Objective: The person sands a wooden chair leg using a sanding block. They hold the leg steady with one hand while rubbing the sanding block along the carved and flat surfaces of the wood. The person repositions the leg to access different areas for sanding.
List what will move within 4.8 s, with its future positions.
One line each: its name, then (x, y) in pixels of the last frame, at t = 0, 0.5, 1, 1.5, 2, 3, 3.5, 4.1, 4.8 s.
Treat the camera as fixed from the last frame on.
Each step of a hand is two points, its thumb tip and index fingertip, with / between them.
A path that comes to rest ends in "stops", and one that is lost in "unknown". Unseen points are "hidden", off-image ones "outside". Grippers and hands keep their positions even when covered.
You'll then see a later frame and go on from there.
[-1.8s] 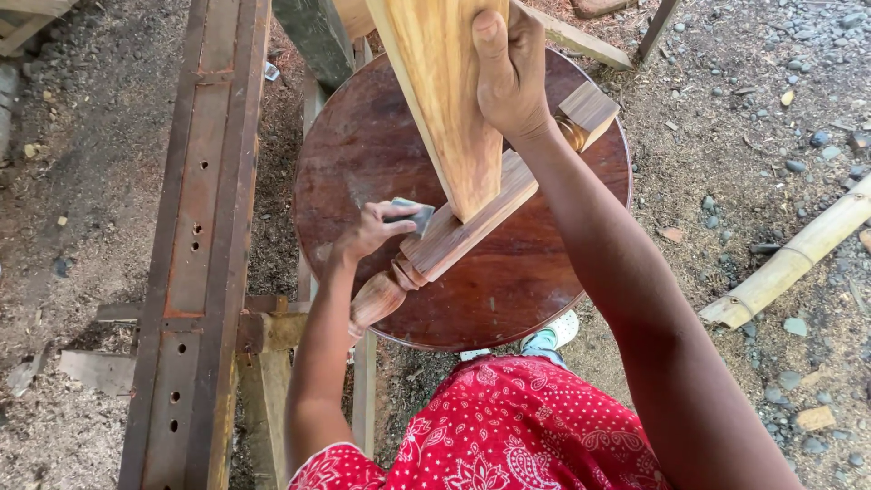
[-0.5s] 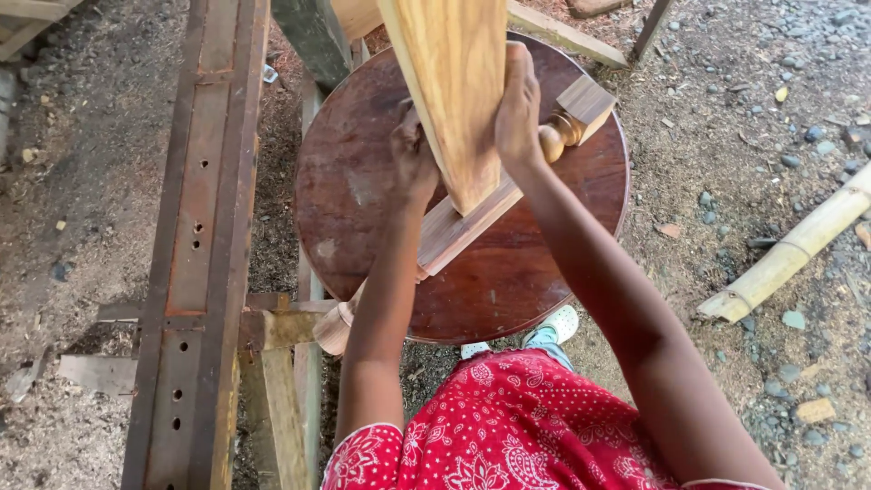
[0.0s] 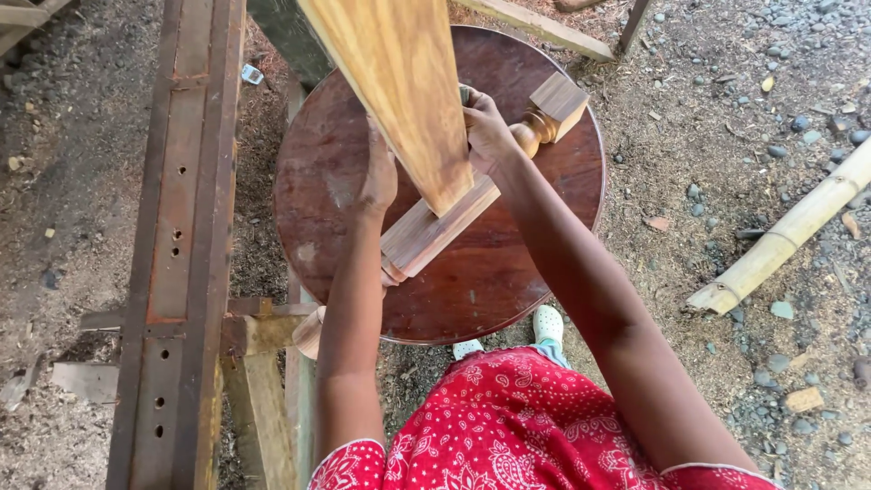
wooden chair frame with turned legs and crossbar: (422, 136) (445, 125) (446, 137) (445, 138) (438, 119) (432, 133) (441, 134) (441, 133) (432, 131)
flat gray sanding block: (465, 94) (486, 151) (524, 129) (516, 143) (512, 140) (518, 140) (533, 140) (531, 132) (515, 135)
left hand: (366, 124)/(381, 97) (401, 90)/(359, 15) (411, 64)/(380, 23) (407, 67)/(380, 39) (424, 76)/(418, 66) (434, 76)/(426, 58) (444, 69)/(432, 50) (436, 73)/(426, 60) (432, 69)/(422, 50)
right hand: (439, 99)/(430, 90) (485, 192)/(476, 155) (532, 140)/(514, 124) (522, 159)/(517, 133) (528, 169)/(508, 139) (539, 148)/(524, 136) (544, 156)/(532, 134) (540, 147)/(523, 133) (524, 135)/(512, 125)

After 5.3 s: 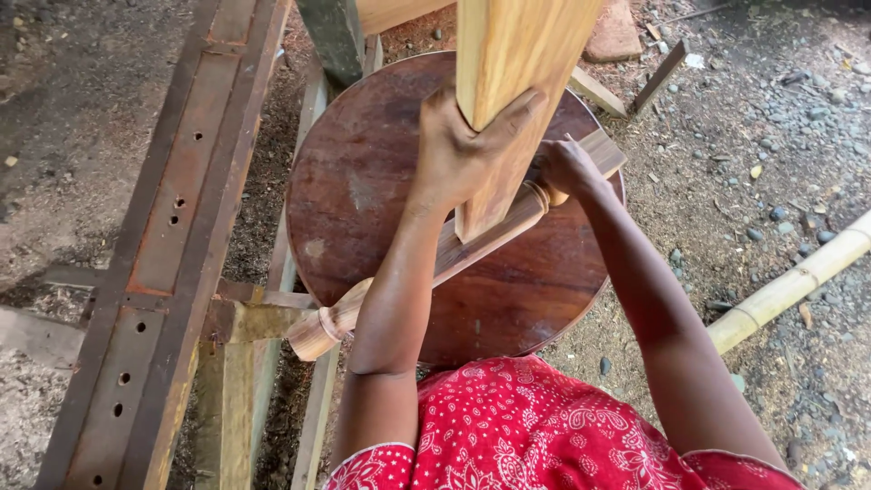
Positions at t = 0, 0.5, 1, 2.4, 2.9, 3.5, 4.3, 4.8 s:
flat gray sanding block: (567, 165) (586, 160) (557, 189) (550, 166) (546, 174) (546, 170) (549, 185) (578, 161)
left hand: (532, 107)/(525, 83) (531, 103)/(522, 91) (528, 102)/(520, 82) (536, 104)/(525, 71) (533, 109)/(520, 69) (524, 119)/(513, 76) (511, 124)/(504, 90) (518, 131)/(511, 111)
right hand: (542, 163)/(535, 156) (591, 149)/(582, 139) (569, 205)/(562, 183) (539, 182)/(553, 175) (534, 181)/(545, 177) (539, 187)/(561, 187) (538, 202)/(556, 202) (567, 173)/(576, 176)

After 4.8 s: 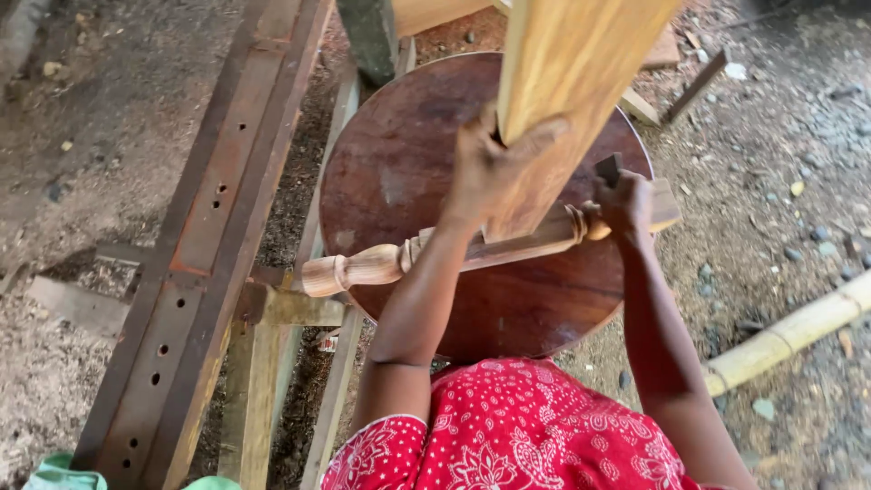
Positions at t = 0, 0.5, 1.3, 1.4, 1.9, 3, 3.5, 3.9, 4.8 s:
wooden chair frame with turned legs and crossbar: (544, 174) (543, 180) (469, 209) (464, 209) (448, 200) (416, 184) (408, 183) (407, 182) (395, 189)
flat gray sanding block: (610, 170) (696, 205) (667, 279) (662, 283) (648, 291) (598, 289) (591, 297) (585, 304) (575, 302)
left hand: (555, 135)/(549, 117) (529, 156)/(511, 146) (471, 81)/(464, 101) (468, 84)/(459, 110) (451, 106)/(447, 128) (420, 132)/(407, 155) (413, 130)/(392, 153) (403, 129)/(393, 157) (391, 133)/(383, 161)
right hand: (598, 181)/(608, 184) (691, 200)/(672, 195) (664, 275)/(639, 268) (659, 280)/(634, 275) (645, 288)/(621, 285) (594, 284)/(573, 283) (580, 297)/(565, 290) (575, 302)/(560, 295) (562, 303)/(547, 297)

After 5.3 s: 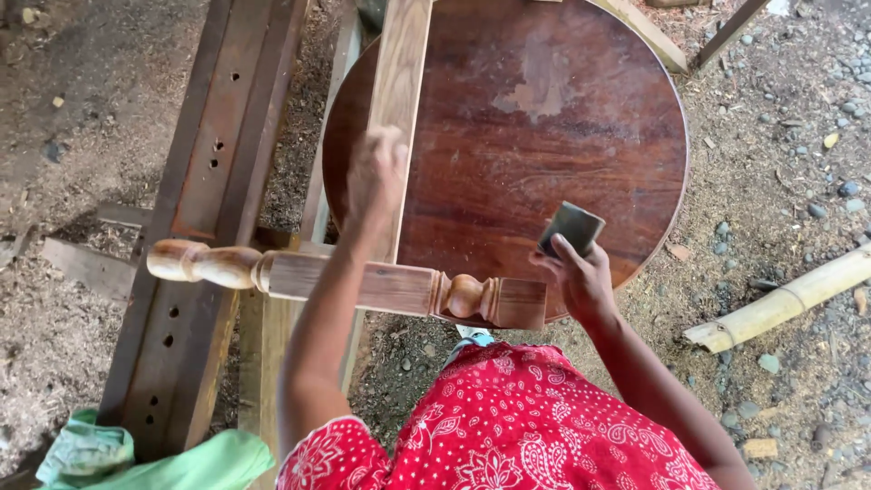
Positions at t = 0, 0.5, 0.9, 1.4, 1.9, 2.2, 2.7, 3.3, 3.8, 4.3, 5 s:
wooden chair frame with turned legs and crossbar: (385, 231) (384, 235) (399, 217) (393, 207) (392, 197) (386, 199) (395, 200) stops
flat gray sanding block: (572, 231) (568, 230) (500, 261) (463, 262) (525, 245) (509, 238) (522, 228) (500, 228) (529, 220) (483, 233) (486, 229)
left hand: (402, 150)/(391, 139) (560, 262)/(557, 232) (496, 273)/(489, 251) (464, 268)/(451, 253) (517, 257)/(515, 238) (498, 253)/(499, 232) (509, 239)/(509, 224) (492, 239)/(494, 222) (514, 233)/(525, 212) (478, 240)/(477, 225) (477, 204)/(478, 201)
right hand: (562, 238)/(552, 230) (574, 238)/(542, 239) (543, 302)/(545, 228) (482, 280)/(484, 244) (525, 275)/(526, 203) (518, 273)/(521, 205) (522, 283)/(528, 207) (515, 277)/(530, 211) (517, 284)/(535, 215) (525, 273)/(540, 215) (522, 277)/(534, 213)

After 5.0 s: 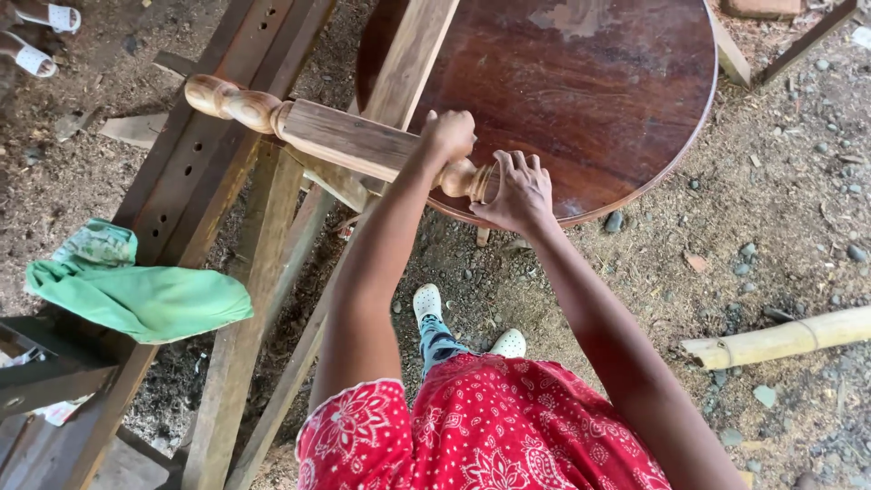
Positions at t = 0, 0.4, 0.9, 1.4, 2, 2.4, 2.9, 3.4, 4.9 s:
flat gray sanding block: (453, 160) (456, 160) (480, 148) (467, 144) (442, 194) (445, 195) (446, 205) (452, 197) (478, 160)
left hand: (457, 144)/(458, 142) (447, 166)/(449, 162) (461, 158)/(463, 166) (456, 150)/(458, 158) (441, 209)/(436, 185) (444, 209)/(440, 186) (439, 214)/(439, 191) (444, 207)/(442, 186) (474, 159)/(469, 155)

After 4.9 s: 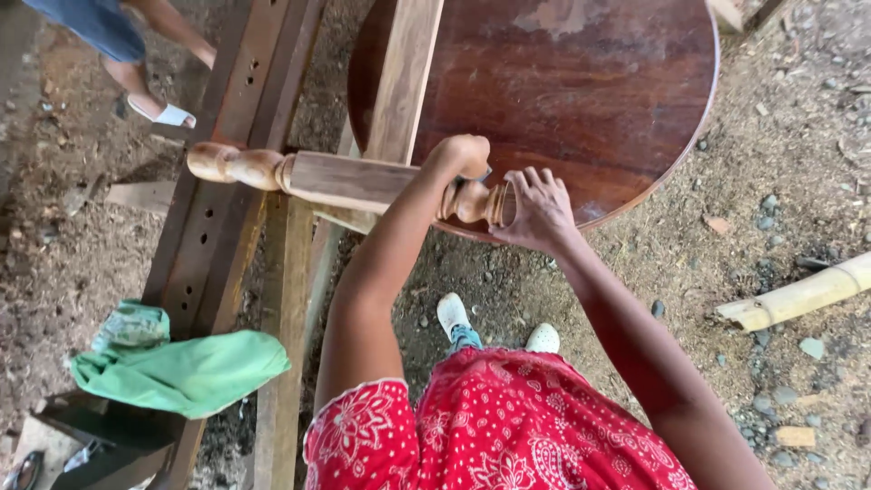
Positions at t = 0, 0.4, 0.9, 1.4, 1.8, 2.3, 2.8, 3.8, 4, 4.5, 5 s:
flat gray sanding block: (485, 171) (483, 165) (480, 156) (447, 175) (450, 184) (461, 161) (455, 174) (450, 173) (451, 205) (453, 182) (437, 200)
left hand: (481, 171)/(474, 167) (475, 169)/(476, 168) (479, 180)/(470, 180) (458, 178)/(437, 155) (459, 186)/(437, 179) (438, 170)/(451, 174) (451, 185)/(452, 192) (454, 176)/(442, 175) (451, 203)/(442, 205) (459, 184)/(449, 184) (441, 200)/(422, 191)

